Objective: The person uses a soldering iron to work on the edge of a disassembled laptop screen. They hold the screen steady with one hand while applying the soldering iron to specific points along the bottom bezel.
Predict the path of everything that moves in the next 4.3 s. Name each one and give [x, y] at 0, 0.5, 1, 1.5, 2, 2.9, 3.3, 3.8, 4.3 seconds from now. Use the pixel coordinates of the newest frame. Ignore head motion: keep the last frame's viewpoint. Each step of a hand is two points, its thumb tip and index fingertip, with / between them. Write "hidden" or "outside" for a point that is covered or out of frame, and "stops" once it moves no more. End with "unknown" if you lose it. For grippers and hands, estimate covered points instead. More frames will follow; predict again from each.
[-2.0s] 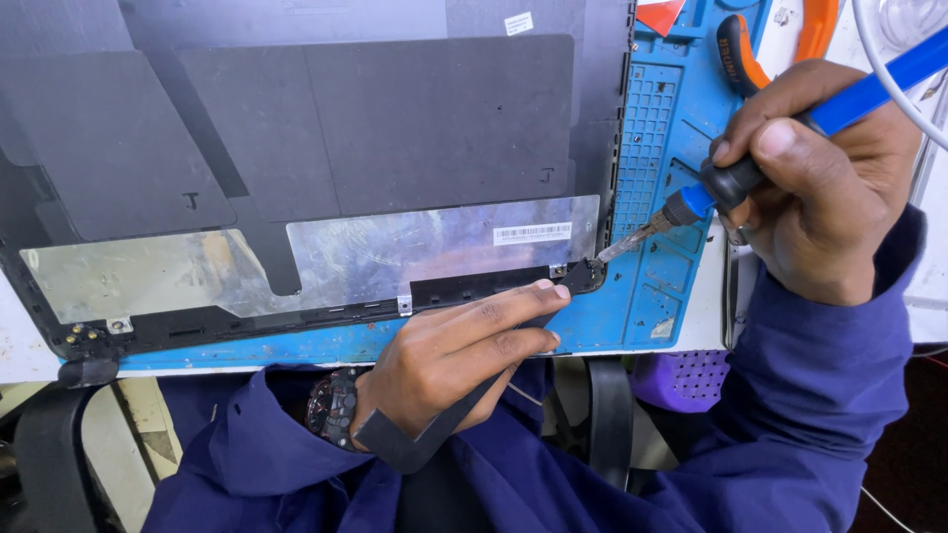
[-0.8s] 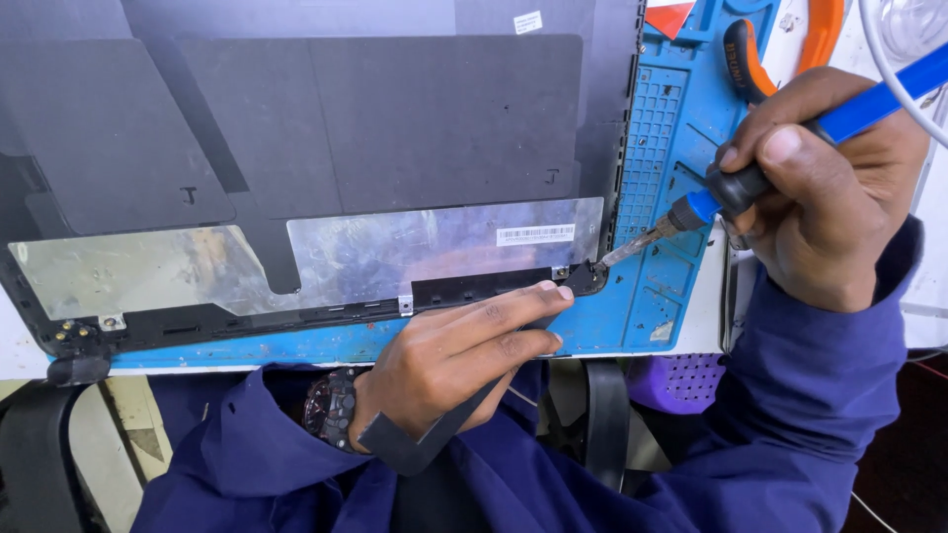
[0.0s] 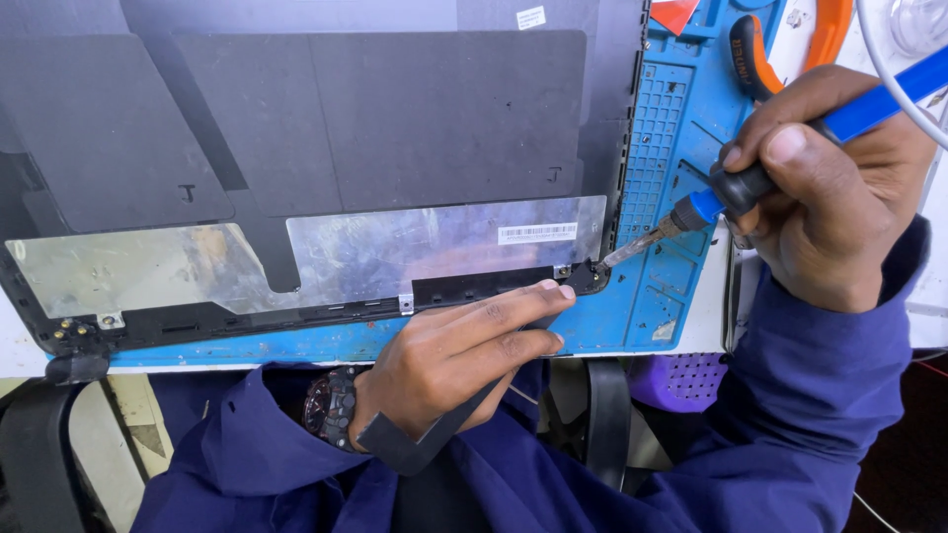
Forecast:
right hand: [776, 127]/[752, 143] [775, 131]/[749, 147] [771, 136]/[745, 151] [773, 135]/[746, 151] [772, 140]/[741, 151] [775, 141]/[743, 155] [778, 145]/[744, 163] stops

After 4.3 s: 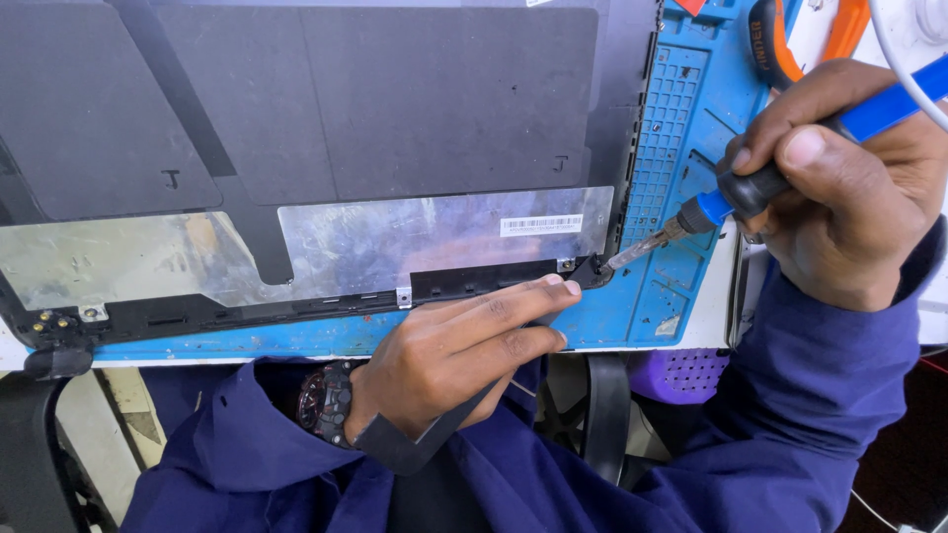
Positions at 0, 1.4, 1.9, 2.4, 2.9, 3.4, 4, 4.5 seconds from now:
right hand: [794, 138]/[754, 152] [783, 129]/[747, 133] [771, 146]/[743, 137] [766, 151]/[745, 142] [764, 155]/[740, 145] [764, 162]/[743, 142] [763, 167]/[742, 148] [789, 150]/[774, 144]

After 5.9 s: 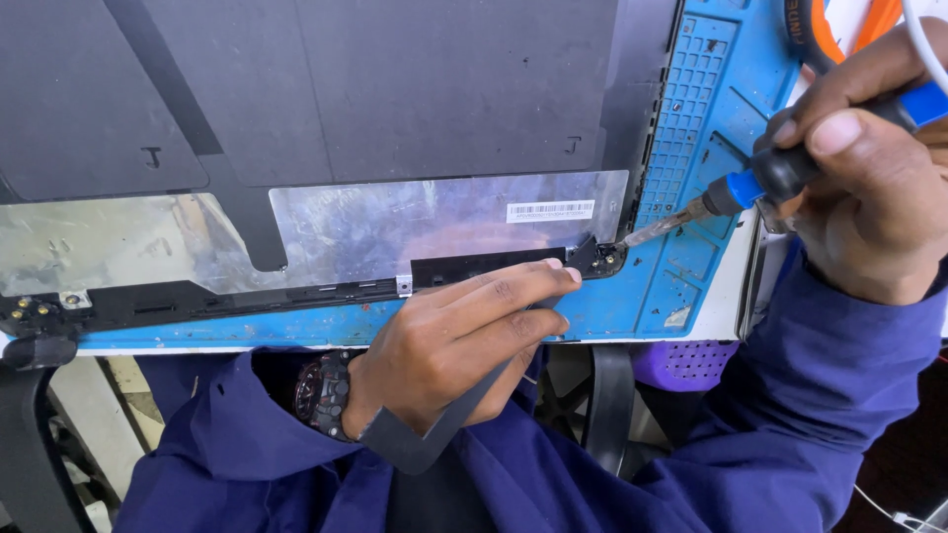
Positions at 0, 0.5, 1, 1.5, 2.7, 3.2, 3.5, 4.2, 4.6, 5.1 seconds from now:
L-shaped black plastic strip: [483, 383] [481, 383] [484, 384] [481, 384] [469, 387] stops
right hand: [824, 120]/[801, 126] [792, 111]/[791, 122] [795, 114]/[784, 124] [795, 112]/[788, 123] [808, 117]/[784, 124] [837, 116]/[804, 133] [827, 117]/[798, 137] [851, 123]/[821, 148] [837, 115]/[813, 149] [822, 111]/[805, 148]

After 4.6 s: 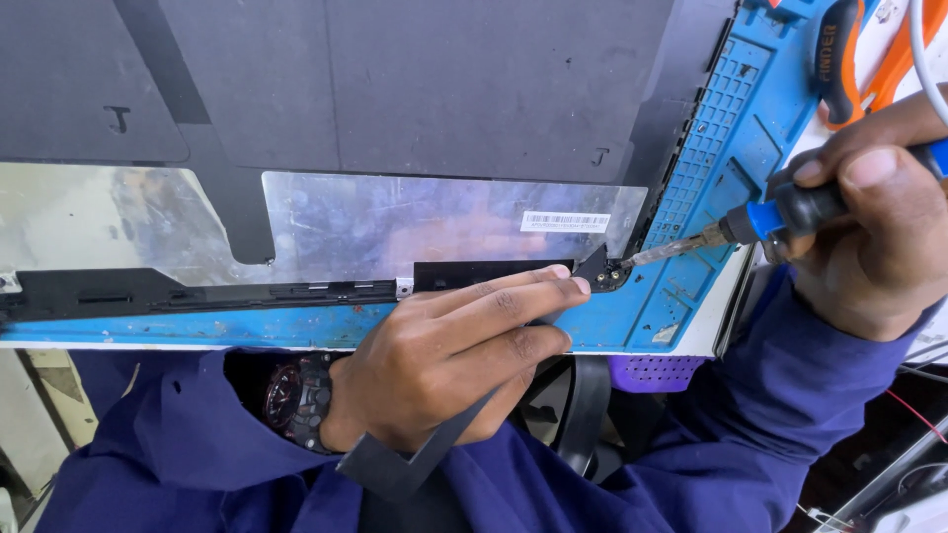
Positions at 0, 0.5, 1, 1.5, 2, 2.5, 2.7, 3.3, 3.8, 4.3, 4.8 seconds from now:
blue and black soldering iron: [800, 207] [791, 205] [799, 206] [796, 207] [799, 213] [797, 215] [798, 215] [803, 218] [803, 220] [817, 218] [823, 215]
right hand: [866, 154]/[831, 183] [851, 148]/[823, 181] [864, 150]/[819, 188] [858, 155]/[824, 186] [864, 164]/[819, 188] [862, 170]/[826, 192] [862, 168]/[824, 190] [875, 184]/[829, 195] [871, 186]/[829, 193] [887, 186]/[843, 192] [887, 183]/[844, 188]

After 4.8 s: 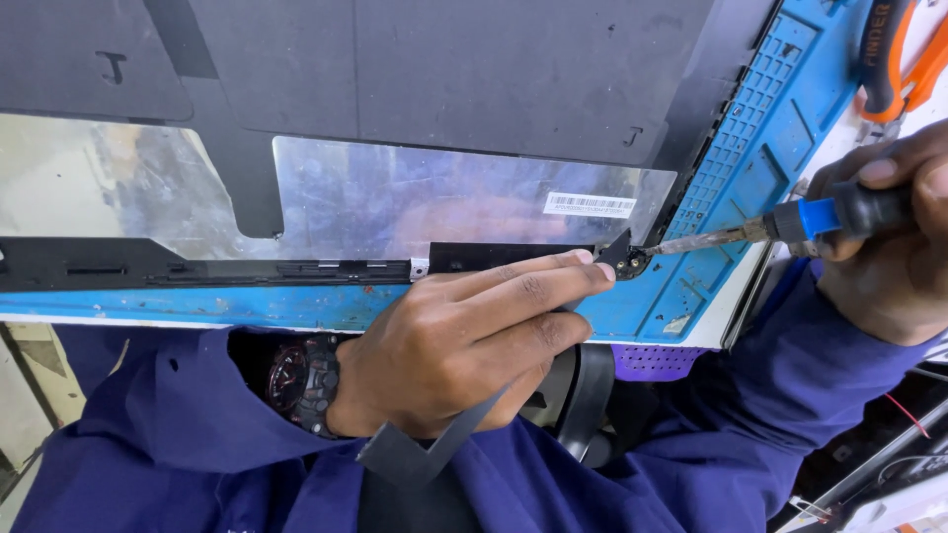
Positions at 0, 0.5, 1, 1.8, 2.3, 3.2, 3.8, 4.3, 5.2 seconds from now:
blue and black soldering iron: [853, 210] [850, 211] [835, 213] [834, 214] [836, 212] [837, 213] [836, 214] [830, 217] [846, 216]
right hand: [925, 179]/[876, 183] [929, 178]/[875, 184] [911, 180]/[864, 185] [908, 187]/[857, 186] [912, 182]/[863, 184] [910, 175]/[863, 188] [910, 181]/[862, 190] [844, 190]/[862, 187] [921, 185]/[871, 192]

